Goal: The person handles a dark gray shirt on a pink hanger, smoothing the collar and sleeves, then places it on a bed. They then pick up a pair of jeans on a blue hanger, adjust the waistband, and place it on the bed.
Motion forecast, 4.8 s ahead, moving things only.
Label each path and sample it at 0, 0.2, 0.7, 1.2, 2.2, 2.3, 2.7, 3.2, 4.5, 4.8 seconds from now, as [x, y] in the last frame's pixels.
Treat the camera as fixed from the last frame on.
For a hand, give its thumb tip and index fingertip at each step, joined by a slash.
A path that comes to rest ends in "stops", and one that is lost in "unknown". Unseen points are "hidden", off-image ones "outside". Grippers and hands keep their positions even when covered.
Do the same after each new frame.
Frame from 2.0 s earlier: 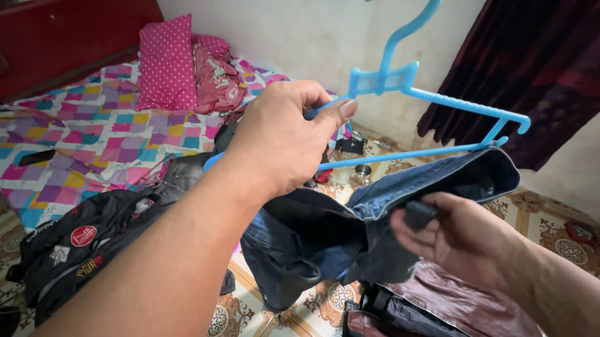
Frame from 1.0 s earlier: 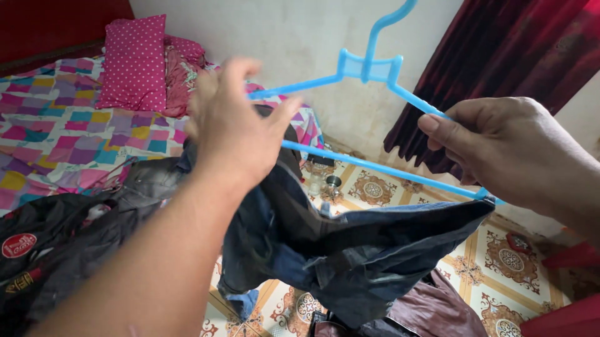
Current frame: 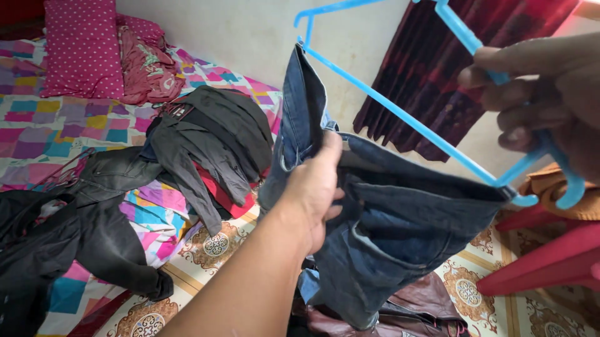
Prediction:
blue plastic hanger: [427, 28] [414, 39] [399, 98] [454, 100] [470, 83] [476, 76] [478, 92] [487, 97] [479, 105] [480, 109]
blue denim jeans: [366, 215] [375, 230] [377, 273] [410, 253] [434, 258] [436, 252] [436, 262] [438, 271] [423, 273] [421, 271]
left hand: [330, 137]/[342, 158] [356, 140]/[364, 160] [387, 162]/[397, 200] [332, 212]/[331, 205] [396, 277]/[397, 270] [387, 287]/[398, 251] outside/[371, 261] [414, 324]/[386, 296] [336, 266]/[315, 251] [323, 266]/[323, 256]
right hand: [484, 52]/[468, 86] [472, 84]/[459, 122] [453, 173]/[424, 180] [549, 138]/[520, 167] [578, 148]/[554, 179] [579, 147]/[555, 178] [580, 160]/[556, 193] [580, 162]/[553, 196] [565, 180]/[535, 212] [566, 179]/[535, 213]

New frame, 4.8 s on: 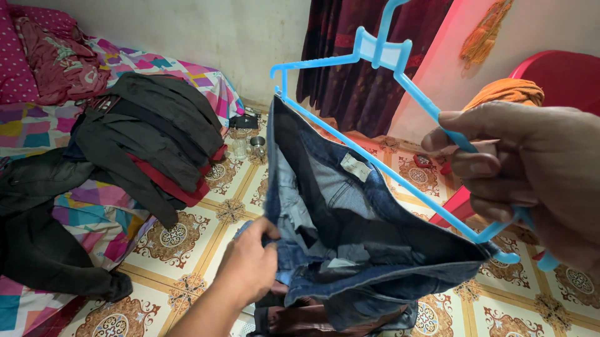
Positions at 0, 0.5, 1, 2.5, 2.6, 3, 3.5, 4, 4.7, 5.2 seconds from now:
blue plastic hanger: [379, 64] [375, 71] [374, 75] [362, 132] [385, 143] [351, 132] [394, 4] [377, 14] [395, 58] [391, 71]
blue denim jeans: [356, 229] [358, 235] [356, 240] [301, 253] [305, 256] [303, 247] [348, 177] [365, 199] [368, 222] [370, 223]
left hand: [274, 244]/[275, 234] [327, 243]/[294, 233] [300, 245]/[272, 238] [328, 212]/[339, 197] [328, 223]/[340, 209] [273, 135]/[271, 197] [232, 77]/[197, 92] [355, 138]/[358, 145] [347, 190]/[333, 169] [358, 164]/[349, 155]
right hand: [455, 119]/[440, 156] [450, 122]/[433, 161] [454, 123]/[434, 168] [393, 157]/[405, 135] [400, 151]/[403, 132] [411, 148]/[406, 150] [453, 55]/[470, 76] [458, 87]/[473, 116] [456, 117]/[468, 142] [462, 135]/[468, 160]

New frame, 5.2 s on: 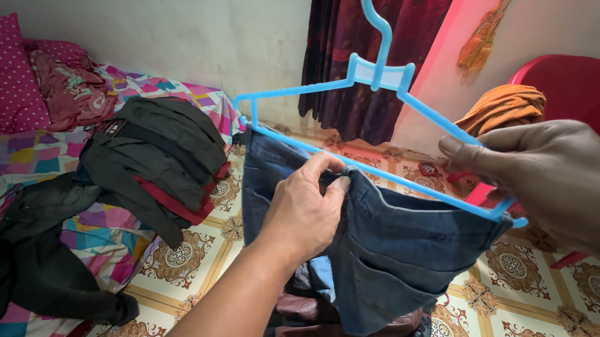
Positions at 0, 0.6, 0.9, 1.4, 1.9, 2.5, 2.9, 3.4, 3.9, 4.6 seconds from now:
blue plastic hanger: [377, 86] [381, 102] [386, 94] [360, 104] [354, 120] [349, 164] [418, 91] [418, 69] [448, 10] [396, 69]
blue denim jeans: [361, 239] [364, 253] [362, 247] [361, 260] [361, 272] [333, 252] [366, 258] [355, 240] [381, 210] [368, 244]
left hand: [346, 180]/[338, 171] [320, 227]/[318, 204] [343, 207]/[329, 183] [357, 202]/[321, 199] [356, 195]/[341, 210] [356, 181]/[359, 184] [366, 202]/[383, 209] [235, 97]/[253, 113] [300, 158]/[271, 189] [323, 179]/[335, 190]
right hand: [450, 148]/[459, 172] [453, 161]/[465, 191] [454, 155]/[462, 180] [447, 159]/[433, 187] [431, 183]/[416, 205] [393, 190]/[370, 199] [442, 114]/[445, 104] [463, 95]/[469, 102] [495, 47]/[503, 72] [452, 121]/[449, 150]

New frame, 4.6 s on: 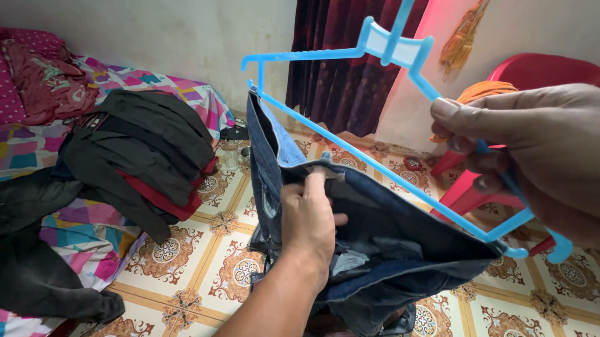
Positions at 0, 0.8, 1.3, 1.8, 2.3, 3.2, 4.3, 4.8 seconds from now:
blue plastic hanger: [389, 58] [335, 84] [330, 100] [337, 51] [384, 41] [435, 142] outside hidden
blue denim jeans: [361, 234] [328, 252] [317, 250] [302, 193] [323, 185] [369, 311] outside outside
left hand: [316, 171]/[328, 183] [331, 190]/[356, 220] [301, 193]/[313, 230] [251, 165]/[280, 193] [295, 218]/[282, 200] [315, 281]/[291, 226] [519, 266]/[500, 255] outside
right hand: [444, 110]/[441, 139] [380, 135]/[362, 145] [356, 81]/[340, 90] outside [450, 16]/[420, 8] [472, 192]/[464, 206] outside unknown

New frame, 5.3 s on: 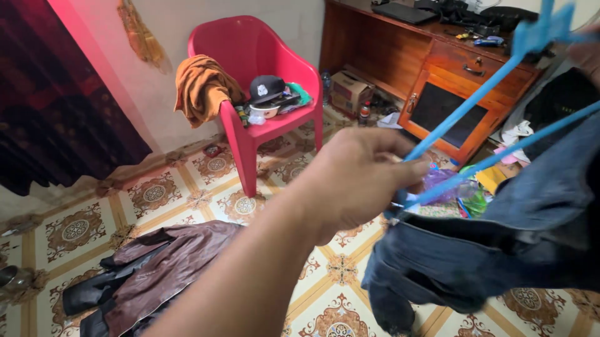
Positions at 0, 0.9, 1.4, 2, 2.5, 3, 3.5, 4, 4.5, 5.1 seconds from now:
blue plastic hanger: [542, 45] [562, 208] [514, 67] [422, 140] [374, 132] [352, 136] [348, 137] [350, 136] [333, 142] [321, 142]
blue denim jeans: [487, 243] [458, 237] [497, 219] [409, 194] [363, 180] [347, 182] [343, 182] [343, 179] [328, 184] [309, 191]
left hand: [429, 170]/[422, 174] [550, 265]/[532, 243] [467, 143]/[460, 147] [376, 182]/[379, 175] [339, 172]/[341, 170] [324, 175]/[324, 175] [316, 175]/[319, 174] [315, 174]/[320, 171] [301, 176]/[305, 175] [287, 172]/[292, 170]
right hand: [544, 84]/[543, 80] [560, 156]/[561, 154] [524, 85]/[522, 86] [437, 154]/[440, 149] [388, 193]/[391, 192] [377, 188]/[381, 196] [371, 194]/[374, 203] [365, 184]/[369, 192] [360, 181]/[365, 188] [348, 178]/[352, 186]

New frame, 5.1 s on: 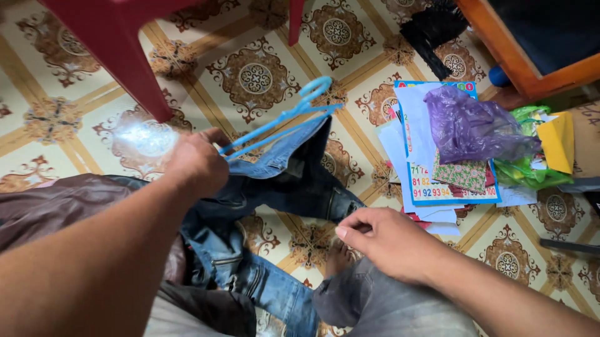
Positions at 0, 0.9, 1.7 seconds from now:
blue plastic hanger: [292, 112] [227, 127] [227, 127]
blue denim jeans: [262, 192] [255, 174] [255, 174]
left hand: [213, 164]/[227, 154] [209, 183]/[201, 183] [218, 228]/[211, 231]
right hand: [336, 233]/[341, 235] [328, 207]/[335, 207] [345, 207]/[346, 209]

